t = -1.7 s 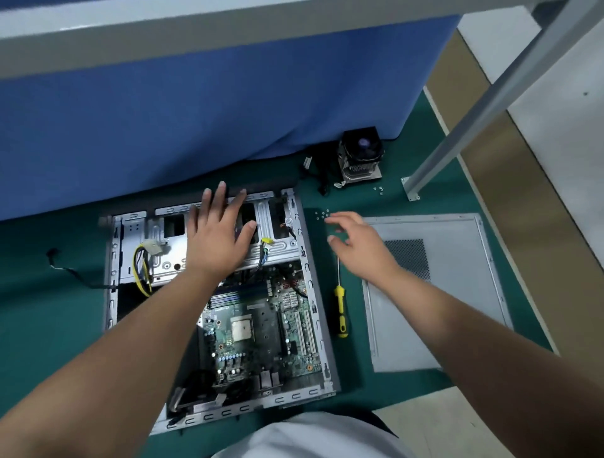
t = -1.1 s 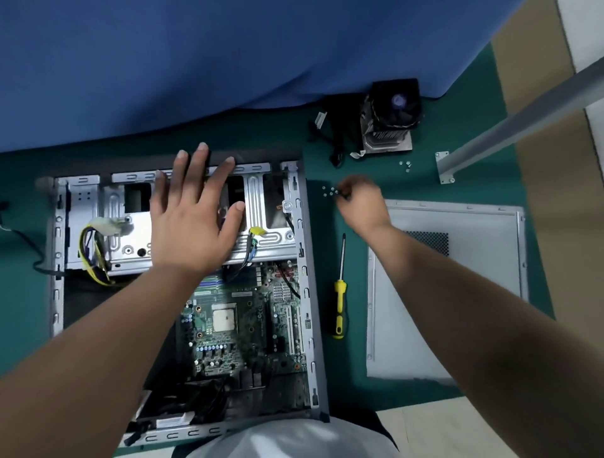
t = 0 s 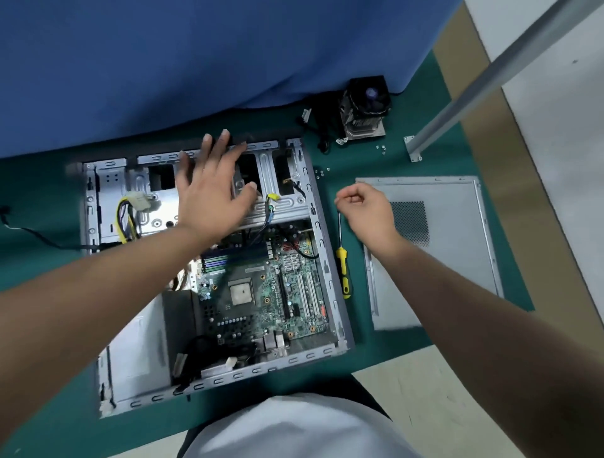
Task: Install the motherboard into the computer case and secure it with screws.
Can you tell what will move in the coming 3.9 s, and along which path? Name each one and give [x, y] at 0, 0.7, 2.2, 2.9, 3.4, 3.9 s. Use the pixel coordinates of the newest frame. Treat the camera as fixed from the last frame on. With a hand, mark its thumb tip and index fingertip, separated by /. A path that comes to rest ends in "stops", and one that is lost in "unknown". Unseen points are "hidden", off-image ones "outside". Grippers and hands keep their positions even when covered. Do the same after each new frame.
yellow and green screwdriver: [342, 255] hidden [342, 254] [274, 277] [256, 260] [246, 265]
small metal screw: hidden hidden hidden [197, 254] [174, 264] [173, 264]
left hand: [250, 181]/[242, 146] [276, 269]/[277, 255] [239, 264]/[242, 258] [199, 263]/[208, 252] [172, 273]/[176, 257] [172, 272]/[175, 259]
right hand: [337, 201]/[338, 198] [273, 258]/[274, 239] [348, 269]/[345, 271] [294, 289]/[288, 267] [297, 264]/[299, 242] [285, 267]/[289, 246]

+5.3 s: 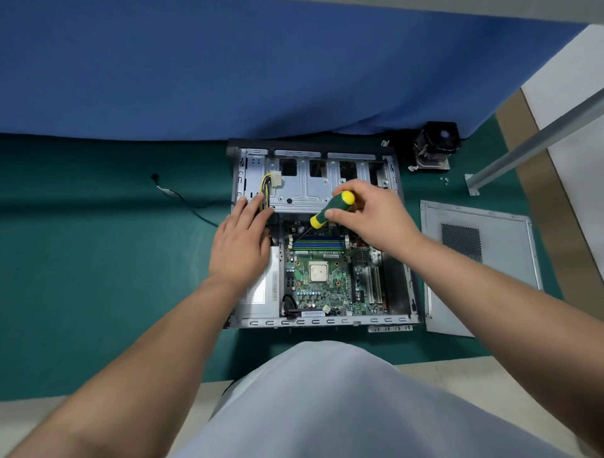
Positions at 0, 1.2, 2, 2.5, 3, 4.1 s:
yellow and green screwdriver: [322, 218] [288, 224] [293, 234] stops
left hand: [262, 234]/[268, 210] [257, 237]/[263, 207] [269, 263]/[269, 239] [268, 270]/[266, 243] stops
right hand: [324, 213]/[332, 197] [284, 227]/[278, 205] [287, 223]/[289, 213] [286, 219]/[291, 215] [275, 217]/[297, 217] [283, 221]/[299, 221]

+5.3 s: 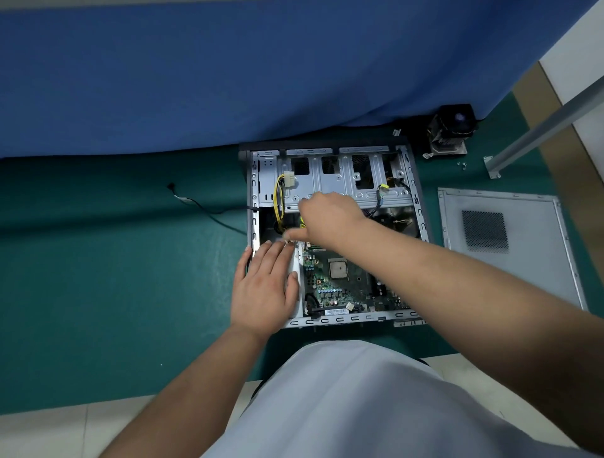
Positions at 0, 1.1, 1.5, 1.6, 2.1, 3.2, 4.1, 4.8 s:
yellow and green screwdriver: [303, 224] [312, 237] [308, 231] [308, 233] hidden [444, 224] [421, 171] [450, 175]
left hand: [289, 272]/[286, 245] [288, 273]/[285, 245] [288, 273]/[285, 246] [289, 273]/[286, 247] [289, 274]/[288, 246] [450, 197]/[452, 209] [363, 182]/[358, 152] [370, 175]/[361, 150]
right hand: [291, 229]/[308, 216] [301, 225]/[311, 211] [304, 230]/[307, 213] [310, 226]/[307, 216] [312, 222]/[326, 225] [432, 248]/[428, 240] [416, 178]/[419, 184] [429, 189]/[427, 187]

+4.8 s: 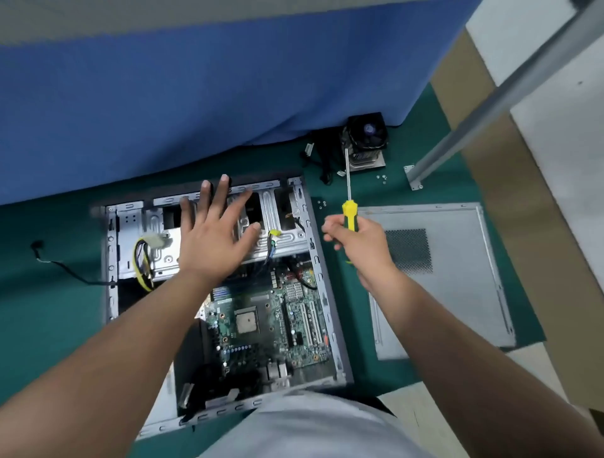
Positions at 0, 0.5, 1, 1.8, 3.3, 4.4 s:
yellow and green screwdriver: [350, 210] [296, 287] [259, 315] [251, 316] [246, 322] [294, 293]
left hand: [255, 221]/[245, 189] [262, 316]/[267, 307] [227, 350]/[233, 345] [169, 317]/[173, 310] [178, 317]/[197, 304] [147, 313]/[159, 302]
right hand: [329, 227]/[327, 225] [266, 318]/[275, 309] [228, 352]/[240, 338] [285, 323]/[291, 296] [280, 334]/[279, 308] [321, 294]/[335, 271]

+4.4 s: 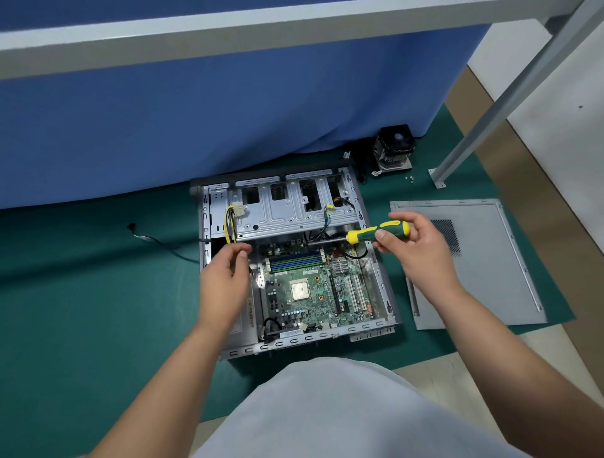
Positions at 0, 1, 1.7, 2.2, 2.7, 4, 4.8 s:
yellow and green screwdriver: [357, 236] [354, 242] [347, 245] [335, 241] [332, 243] [330, 242] [360, 247]
left hand: [242, 254]/[250, 247] [254, 270]/[250, 251] [254, 271]/[250, 255] [254, 271]/[250, 256] [254, 271]/[250, 258] [255, 270]/[252, 261] [342, 243]/[349, 246]
right hand: [379, 232]/[388, 218] [356, 238]/[362, 224] [346, 243]/[351, 226] [332, 233]/[331, 219] [329, 230]/[332, 224] [326, 231]/[336, 225] [389, 259]/[385, 255]

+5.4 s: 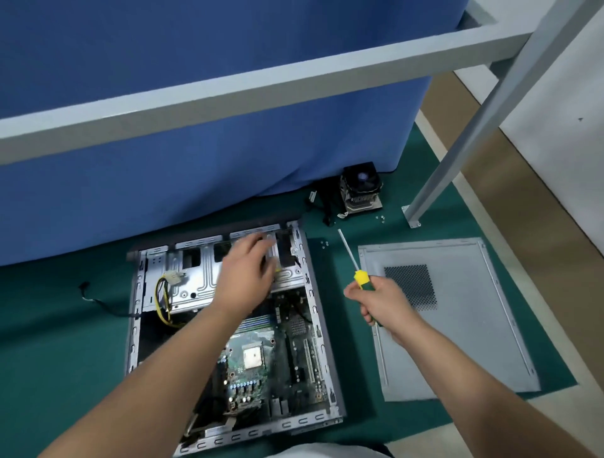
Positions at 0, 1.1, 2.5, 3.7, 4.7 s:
yellow and green screwdriver: [361, 278] [325, 239] [290, 324] [253, 341] [254, 355]
left hand: [275, 257]/[275, 238] [250, 268]/[247, 238] [260, 346]/[265, 337] [188, 342]/[191, 338] [197, 350]/[197, 343]
right hand: [348, 293]/[349, 295] [326, 243]/[325, 239] [263, 343]/[272, 337] [284, 348]/[293, 326] [286, 358]/[297, 345]

